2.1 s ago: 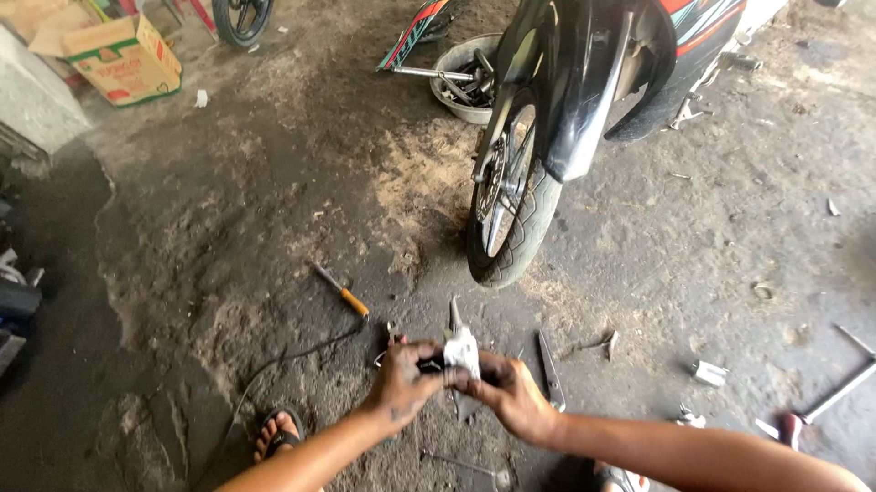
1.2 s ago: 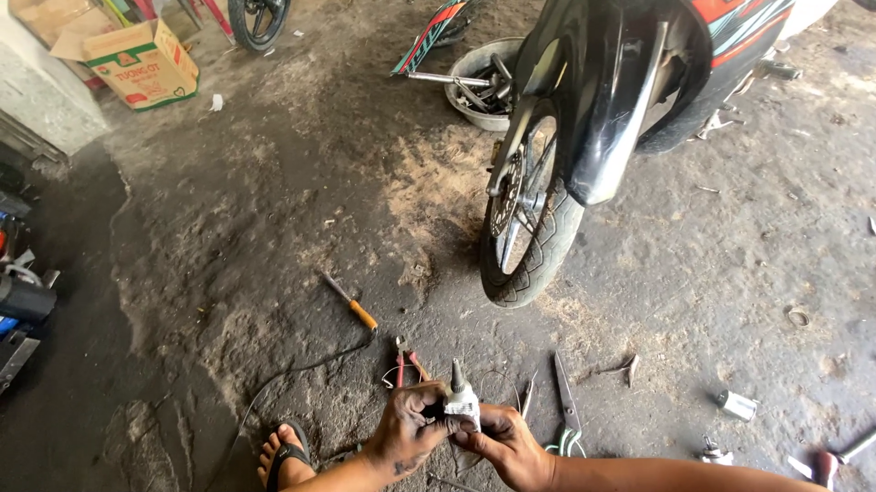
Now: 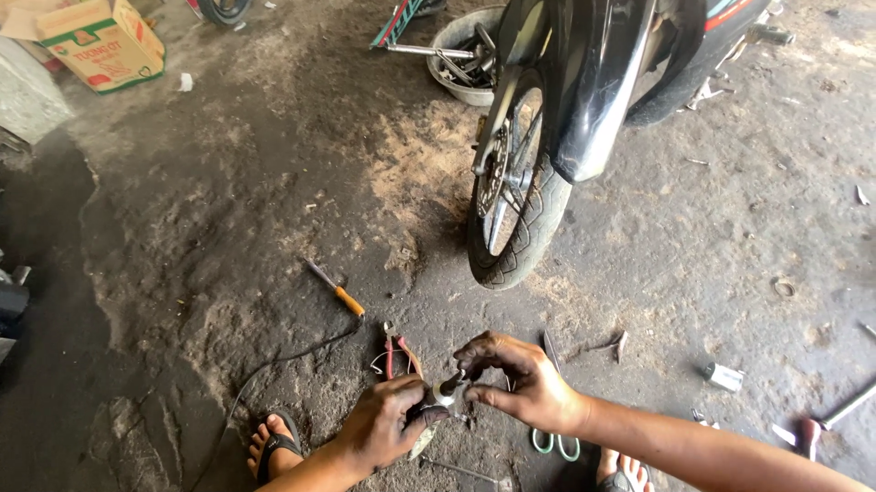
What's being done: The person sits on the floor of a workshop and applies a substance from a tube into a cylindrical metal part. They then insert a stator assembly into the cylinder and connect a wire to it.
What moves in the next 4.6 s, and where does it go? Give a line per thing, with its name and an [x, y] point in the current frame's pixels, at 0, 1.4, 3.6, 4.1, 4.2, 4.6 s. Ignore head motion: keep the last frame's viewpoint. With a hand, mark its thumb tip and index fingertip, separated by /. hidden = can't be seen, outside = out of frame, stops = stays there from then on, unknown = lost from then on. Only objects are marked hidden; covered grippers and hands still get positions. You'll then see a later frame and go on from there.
right hand: [468, 399]/[463, 368] [489, 387]/[480, 366] [610, 385]/[623, 390] [732, 411]/[748, 413] [723, 410]/[741, 412] [617, 408]/[606, 379]

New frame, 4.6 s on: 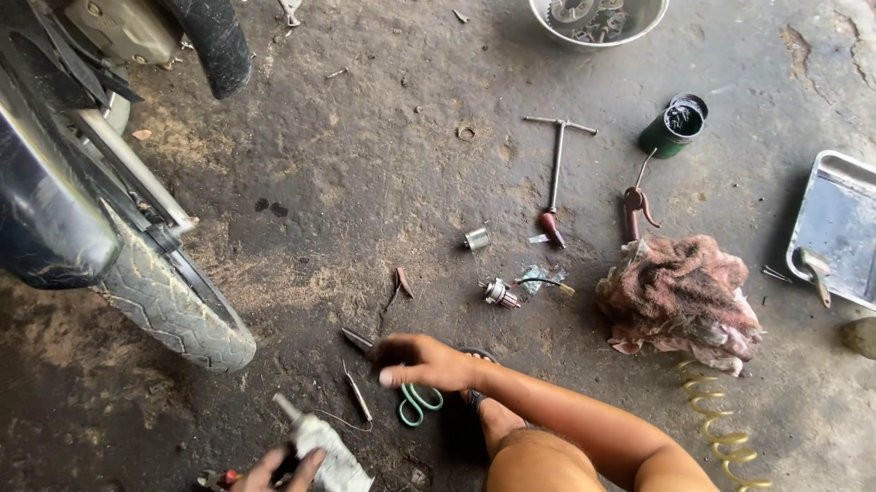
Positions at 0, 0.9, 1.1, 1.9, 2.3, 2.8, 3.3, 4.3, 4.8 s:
white sealant tube with nozzle: hidden [469, 240] [466, 232] outside [174, 461] [178, 425] [217, 424] outside outside
cylindrical metal motor housing: [476, 239] hidden hidden outside outside outside outside outside outside
right hand: [386, 381]/[373, 355] [481, 242]/[476, 233] [469, 251]/[469, 236] outside [177, 481]/[177, 430] [199, 424]/[214, 392] [201, 428]/[203, 418] outside outside

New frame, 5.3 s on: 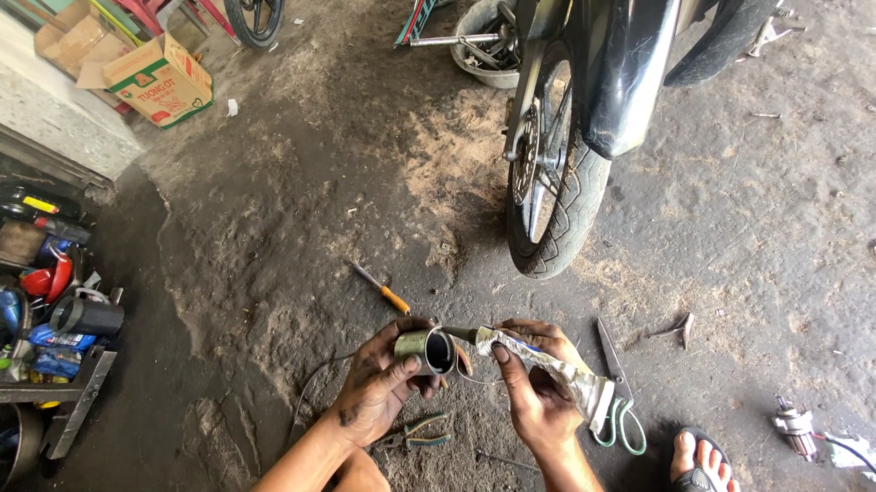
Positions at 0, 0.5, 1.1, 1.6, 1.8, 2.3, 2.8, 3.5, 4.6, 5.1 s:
white sealant tube with nozzle: [543, 364] [544, 364] [542, 370] [542, 378] [541, 379] [539, 384] [539, 383] [549, 373] [554, 367] [558, 365]
left hand: [416, 362]/[429, 326] [414, 354]/[437, 333] [413, 353]/[439, 338] [414, 351]/[439, 335] [413, 350]/[438, 335] [409, 344]/[434, 328] [401, 338]/[425, 324] [398, 337]/[427, 325] [407, 346]/[430, 327] [414, 352]/[437, 334]
right hand: [500, 350]/[507, 338] [501, 348]/[508, 336] [496, 355]/[501, 344] [493, 364]/[501, 353] [492, 367]/[500, 355] [489, 370]/[496, 361] [493, 367]/[498, 359] [506, 359]/[515, 351] [512, 355]/[519, 348] [515, 352]/[520, 345]

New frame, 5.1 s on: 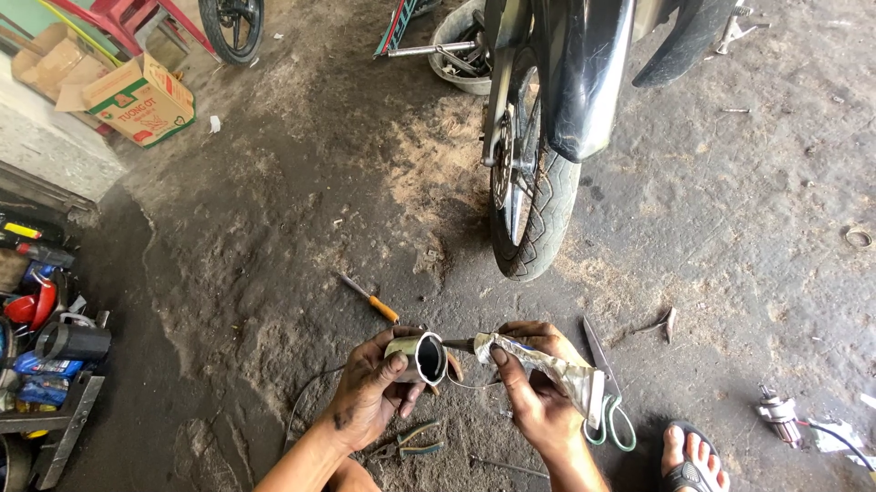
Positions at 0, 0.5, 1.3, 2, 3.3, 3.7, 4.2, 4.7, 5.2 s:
white sealant tube with nozzle: [539, 364] [535, 369] [541, 363] [545, 374] [650, 351] [700, 376] stops
left hand: [398, 358]/[422, 339] [393, 353]/[416, 330] [406, 357]/[425, 336] [411, 363]/[433, 341] [387, 335]/[442, 361] [402, 351]/[428, 338] [403, 347]/[432, 335] [400, 352]/[428, 330] [403, 364]/[425, 328]
right hand: [497, 353]/[502, 346] [495, 361]/[499, 351] [497, 347]/[503, 339] [492, 356]/[500, 348] [640, 338]/[633, 335] [668, 338]/[647, 328] [494, 411]/[463, 349] [480, 426]/[451, 367] [477, 426]/[453, 349]

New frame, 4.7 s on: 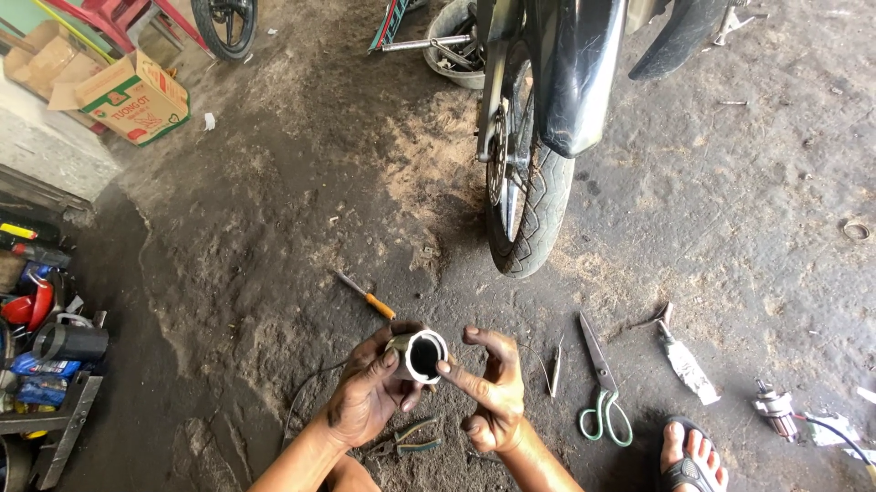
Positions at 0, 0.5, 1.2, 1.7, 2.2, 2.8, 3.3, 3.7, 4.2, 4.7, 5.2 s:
left hand: [393, 351]/[422, 329] [396, 363]/[419, 327] [400, 373]/[413, 334] [407, 387]/[406, 340] [417, 393]/[415, 332] [422, 382]/[415, 322] [429, 388]/[411, 334] [432, 380]/[412, 329] [431, 372]/[403, 330] [426, 366]/[398, 335] [434, 376]/[409, 338]
right hand: [473, 424]/[445, 366] [470, 424]/[447, 348] [480, 421]/[449, 350] [489, 441]/[454, 375] [480, 434]/[446, 369] [477, 436]/[449, 359] [463, 450]/[431, 367] [474, 436]/[443, 352] [460, 444]/[430, 362] [479, 428]/[440, 336] [475, 418]/[439, 346]

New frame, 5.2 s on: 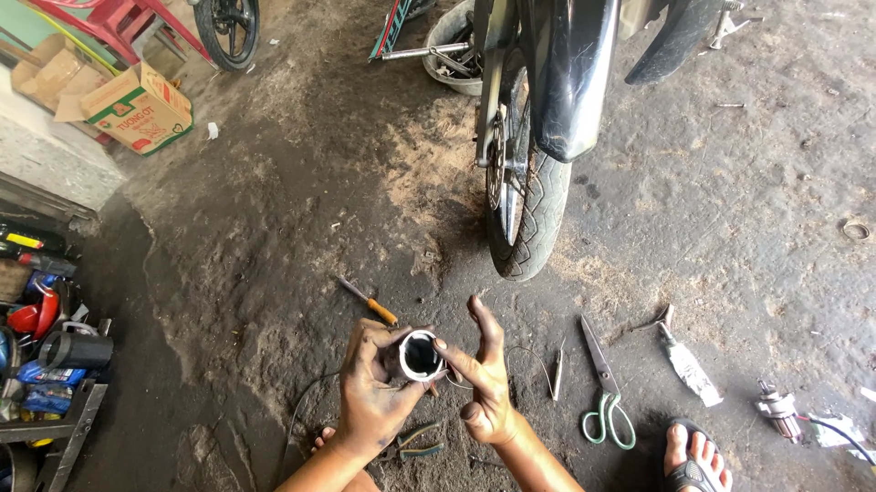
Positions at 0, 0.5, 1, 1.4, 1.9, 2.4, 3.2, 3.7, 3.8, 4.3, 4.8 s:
cylindrical metal motor housing: [418, 355] [420, 357] [414, 356] [412, 356] [406, 353] [422, 371] [420, 371] [411, 373] [410, 372] [423, 364] [423, 361]
left hand: [434, 373]/[409, 335] [433, 371]/[406, 339] [430, 368]/[404, 337] [429, 365]/[399, 338] [430, 366]/[389, 338] [425, 369]/[407, 354] [419, 368]/[403, 351] [431, 367]/[397, 347] [431, 365]/[396, 347] [430, 377]/[422, 331] [433, 373]/[419, 331]
right hand: [475, 413]/[438, 343] [493, 412]/[453, 347] [471, 439]/[431, 375] [481, 432]/[441, 361] [472, 432]/[436, 358] [485, 427]/[443, 373] [502, 420]/[447, 375] [458, 426]/[455, 359] [423, 426]/[457, 354] [435, 386]/[457, 348] [452, 375]/[446, 366]

